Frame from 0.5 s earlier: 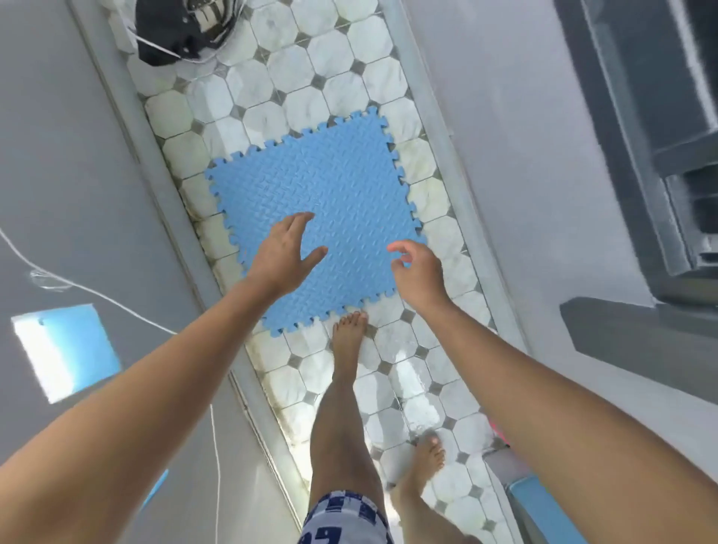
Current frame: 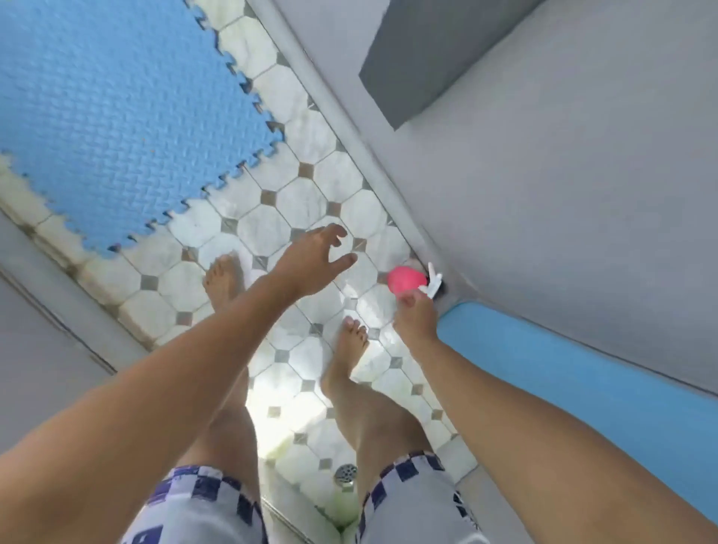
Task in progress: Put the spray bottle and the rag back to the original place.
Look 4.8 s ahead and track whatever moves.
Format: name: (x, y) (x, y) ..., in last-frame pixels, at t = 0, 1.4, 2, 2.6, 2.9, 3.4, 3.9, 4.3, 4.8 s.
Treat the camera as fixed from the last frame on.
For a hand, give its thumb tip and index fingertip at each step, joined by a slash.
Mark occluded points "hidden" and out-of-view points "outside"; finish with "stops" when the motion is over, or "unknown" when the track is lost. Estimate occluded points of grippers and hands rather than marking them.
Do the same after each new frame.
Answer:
pink spray bottle: (408, 280) (378, 295) outside outside outside outside outside outside outside
black and yellow rag: hidden (434, 335) hidden hidden outside outside outside outside outside
left hand: (354, 256)/(343, 239) (395, 296)/(382, 297) unknown
right hand: (402, 306)/(394, 300) (435, 329)/(444, 327) outside outside outside outside outside outside unknown

